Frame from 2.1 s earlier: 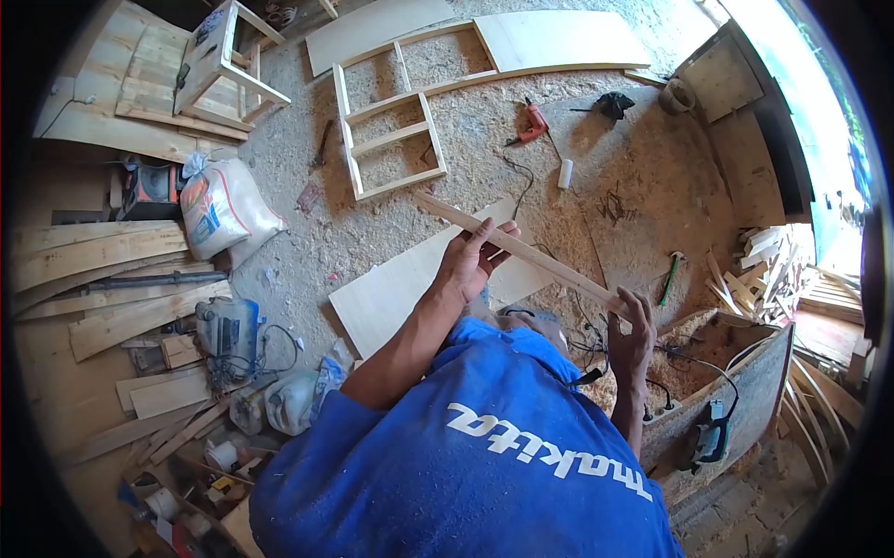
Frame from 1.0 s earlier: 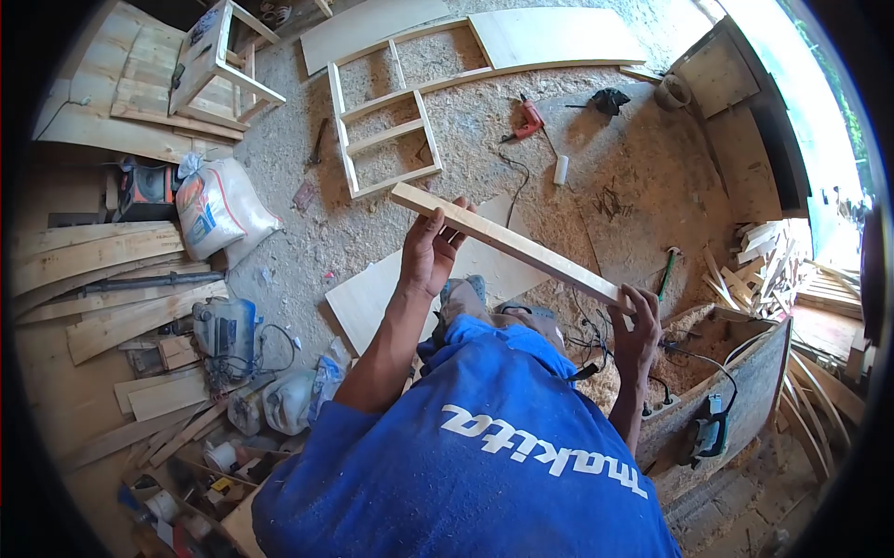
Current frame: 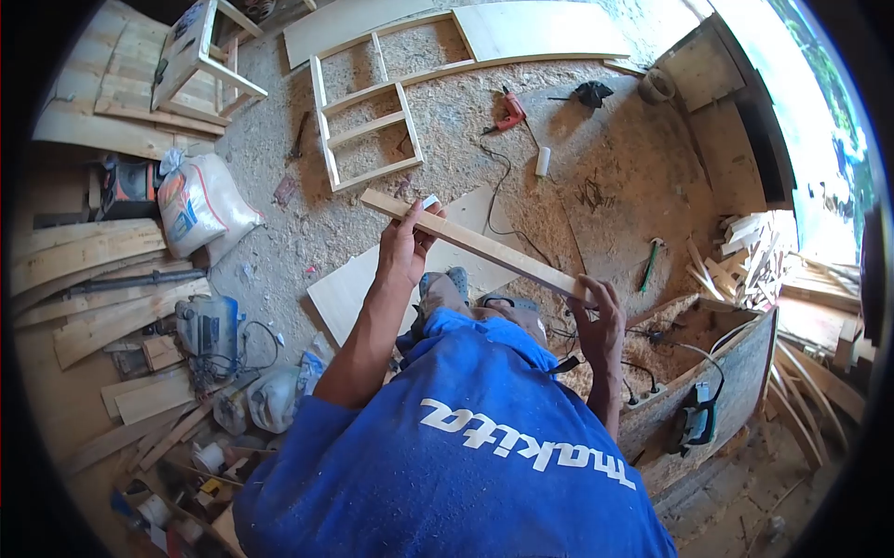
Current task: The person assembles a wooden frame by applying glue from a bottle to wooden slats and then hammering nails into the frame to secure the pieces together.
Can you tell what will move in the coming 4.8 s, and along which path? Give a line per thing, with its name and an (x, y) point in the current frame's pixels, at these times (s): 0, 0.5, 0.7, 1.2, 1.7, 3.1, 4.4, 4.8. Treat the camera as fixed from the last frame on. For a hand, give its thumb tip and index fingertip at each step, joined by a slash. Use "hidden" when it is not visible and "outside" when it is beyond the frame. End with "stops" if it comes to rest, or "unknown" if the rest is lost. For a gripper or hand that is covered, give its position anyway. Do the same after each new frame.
wooden slat: (478, 244) (469, 239) (463, 238) (454, 239) (422, 245) (460, 98) (429, 82) (419, 83)
white glue bottle: (542, 162) (542, 162) (542, 162) (542, 162) (542, 162) (542, 162) (513, 100) (504, 90)
left hand: (416, 203)/(421, 203) (421, 202)/(422, 203) (418, 206)/(418, 207) (390, 205)/(397, 204) (365, 208)/(370, 215) (443, 85)/(437, 93) (433, 90)/(431, 80) (423, 90)/(422, 87)
right hand: (575, 300)/(583, 278) (566, 297)/(570, 277) (564, 293)/(567, 276) (564, 281)/(570, 259) (533, 285)/(534, 263) (557, 167)/(561, 170) (515, 98)/(508, 106) (506, 89)/(500, 96)

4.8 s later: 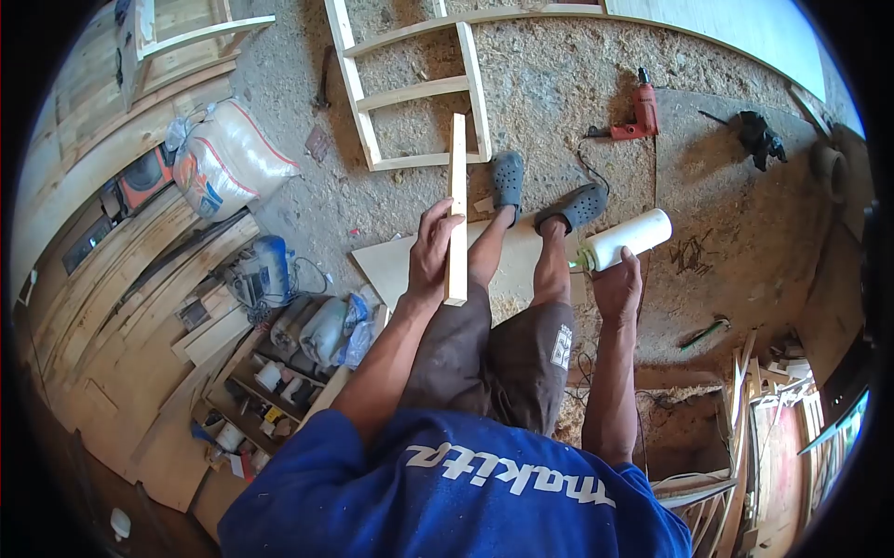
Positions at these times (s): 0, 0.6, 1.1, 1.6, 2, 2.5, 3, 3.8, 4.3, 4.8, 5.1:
wooden slat: (458, 206) (467, 203) (472, 208) (559, 216) (587, 235) (609, 299) (619, 343) (409, 171) (653, 110) (697, 149) (693, 124)
white glue bottle: (624, 240) (632, 241) (633, 246) (627, 298) (678, 290) (738, 312) (755, 340) (633, 306) (626, 234) (622, 230) (620, 229)
left hand: (461, 238)/(462, 220) (488, 215)/(464, 191) (472, 216)/(475, 195) (564, 239)/(554, 208) (592, 260)/(578, 220) (577, 325)/(587, 288) (559, 389)/(561, 341) (423, 190)/(404, 150) (662, 108)/(646, 83) (712, 154)/(704, 123) (714, 132)/(703, 109)
right hand: (626, 249)/(615, 228) (622, 257)/(624, 219) (614, 263)/(626, 218) (594, 336)/(620, 246) (655, 306)/(678, 246) (730, 314)/(747, 282) (751, 336)/(765, 316) (643, 305)/(631, 302) (627, 243)/(635, 248) (689, 197)/(701, 201) (756, 149)/(764, 153)

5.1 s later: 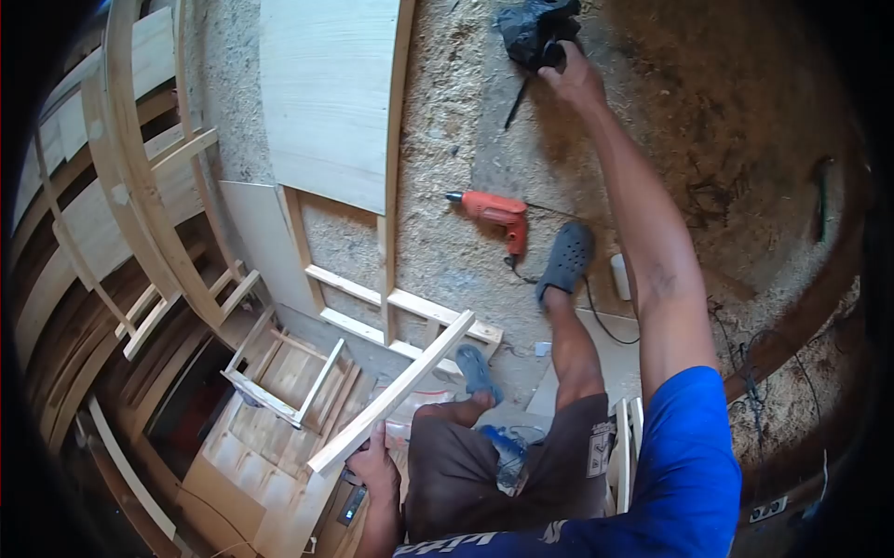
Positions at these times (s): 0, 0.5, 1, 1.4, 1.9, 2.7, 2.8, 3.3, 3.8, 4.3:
wooden slat: (394, 392) (327, 362) (227, 394) outside outside (693, 459) (687, 422) (652, 349) (658, 347) (655, 355)
left hand: (376, 426)/(364, 421) (311, 390)/(303, 383) (212, 408)/(218, 397) outside outside (692, 308)/(679, 296) (696, 248)/(685, 234) (723, 199)/(722, 190) (721, 183)/(719, 172) (731, 203)/(733, 197)
right hand: (545, 66)/(558, 39) (508, 143)/(508, 101) (489, 449)/(496, 443) (470, 499)/(472, 492) outside (672, 476)/(678, 456) (667, 437)/(671, 414) (639, 355)/(639, 336) (645, 356)/(644, 336) (640, 362)/(641, 343)

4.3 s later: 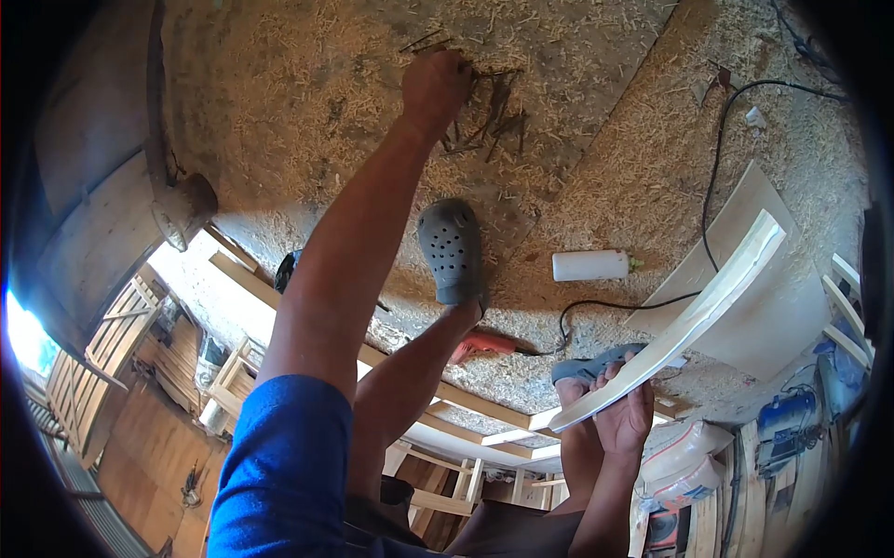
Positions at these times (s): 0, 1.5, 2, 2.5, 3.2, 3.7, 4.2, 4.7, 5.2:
wooden slat: (677, 335) (714, 433) (700, 458) (695, 467) (687, 470) (678, 473) stops
handful of nails: (468, 70) (398, 96) (433, 96) (437, 43) (392, 57) (412, 58) (381, 91) (423, 113) (388, 107)
left hand: (467, 67)/(460, 61) (403, 95)/(404, 84) (435, 100)/(426, 96) (438, 41)/(432, 37) (391, 38)/(400, 40) (418, 66)/(416, 62) (380, 72)/(388, 68) (441, 114)/(430, 111) (402, 97)/(394, 97)
right hand: (636, 388)/(626, 355) (713, 425)/(718, 399) (694, 462)/(704, 440) (683, 467)/(696, 445) (676, 469)/(690, 450) (671, 476)/(684, 459) stops

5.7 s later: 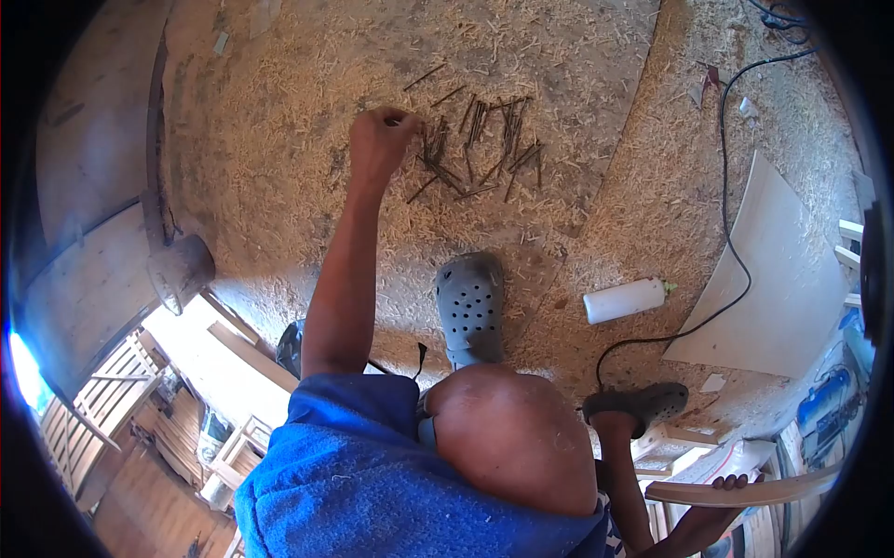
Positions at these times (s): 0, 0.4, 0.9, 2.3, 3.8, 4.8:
wooden slat: (743, 494) (744, 494) (741, 494) (757, 504) outside outside
handful of nails: (398, 121) (427, 128) (435, 120) hidden hidden hidden
left hand: (419, 123)/(411, 124) (443, 132)/(427, 130) (448, 132)/(431, 129) unknown
right hand: (744, 497)/(753, 476) (746, 504)/(757, 478) (740, 500)/(750, 482) (736, 528)/(747, 504) outside outside

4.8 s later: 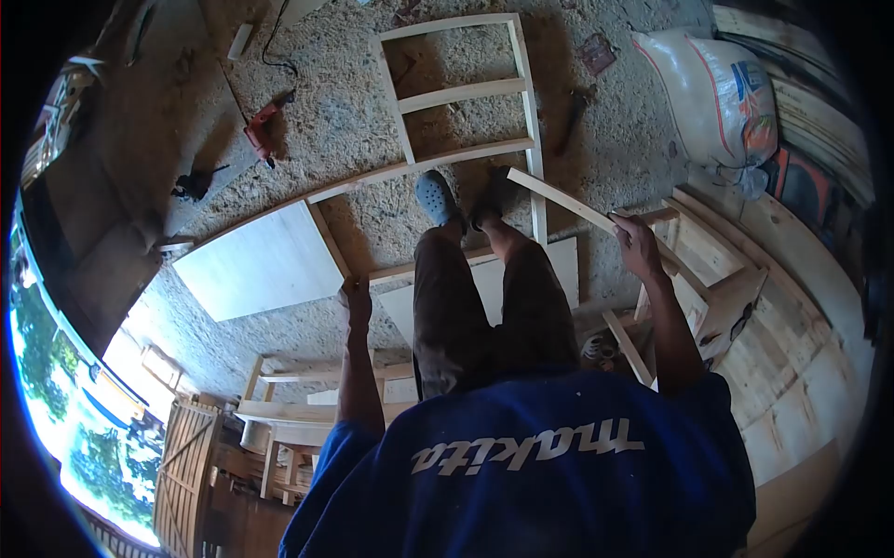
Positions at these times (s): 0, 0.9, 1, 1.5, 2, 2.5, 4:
wooden slat: (598, 219) (560, 196) (550, 186) (526, 145) (475, 143) (481, 143) (484, 134)
dark-handled claw hammer: (571, 120) (571, 120) (571, 120) (571, 120) (571, 120) (571, 120) (550, 103)
left hand: (364, 278)/(360, 281) (367, 280)/(368, 283) (383, 279)/(385, 280) (407, 262)/(408, 266) (445, 177)/(442, 176) (467, 148)/(459, 140) (482, 139)/(482, 128)
right hand: (618, 230)/(612, 216) (595, 201)/(587, 188) (589, 192)/(581, 179) (560, 148)/(552, 138) (489, 136)/(481, 133) (484, 143)/(482, 144) (569, 118)/(562, 104)

